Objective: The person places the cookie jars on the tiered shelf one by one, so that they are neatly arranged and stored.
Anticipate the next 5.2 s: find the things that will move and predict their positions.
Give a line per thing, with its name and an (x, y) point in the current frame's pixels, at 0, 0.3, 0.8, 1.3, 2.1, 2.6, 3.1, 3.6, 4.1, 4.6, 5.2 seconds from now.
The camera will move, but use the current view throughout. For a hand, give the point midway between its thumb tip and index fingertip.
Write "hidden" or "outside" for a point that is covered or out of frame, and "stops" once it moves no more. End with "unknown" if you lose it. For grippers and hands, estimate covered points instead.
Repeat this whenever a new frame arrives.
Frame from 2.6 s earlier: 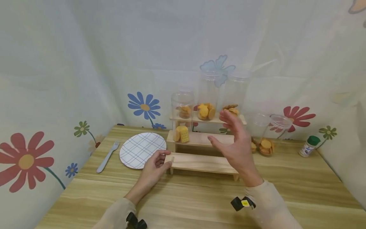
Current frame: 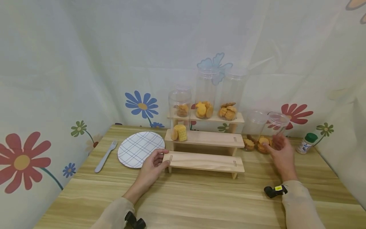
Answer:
clear jar of round golden cookies: (271, 132) (271, 133) (274, 131) (285, 120) (287, 107) (258, 107) (222, 111) (206, 118) stops
right hand: (265, 136) (265, 137) (267, 136) (277, 124) (276, 114) (248, 115) (216, 119) (202, 124) (201, 124) (203, 123) (225, 111)

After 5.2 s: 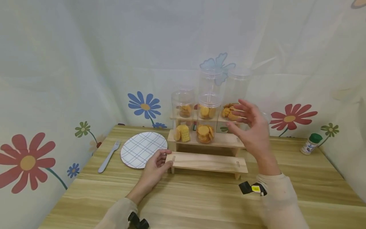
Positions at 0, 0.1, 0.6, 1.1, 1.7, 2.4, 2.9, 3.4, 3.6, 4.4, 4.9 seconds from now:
clear jar of golden and brown cookies: (256, 132) (256, 132) (256, 132) (256, 132) (256, 132) (256, 132) (257, 131) (259, 130) (263, 128) (272, 114) (269, 106)
right hand: (228, 112) (236, 109) (268, 103) (268, 111) (257, 125) (251, 130) (249, 133) (252, 131) (253, 129) (262, 117) (258, 111)

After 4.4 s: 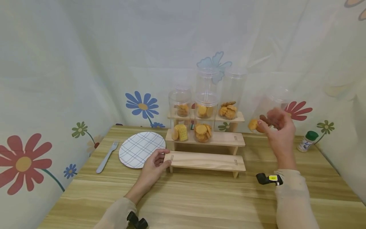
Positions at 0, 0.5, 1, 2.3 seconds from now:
clear jar of golden and brown cookies: (267, 112) (263, 104) (241, 116) (231, 121)
right hand: (259, 115) (255, 109) (236, 117) (227, 122)

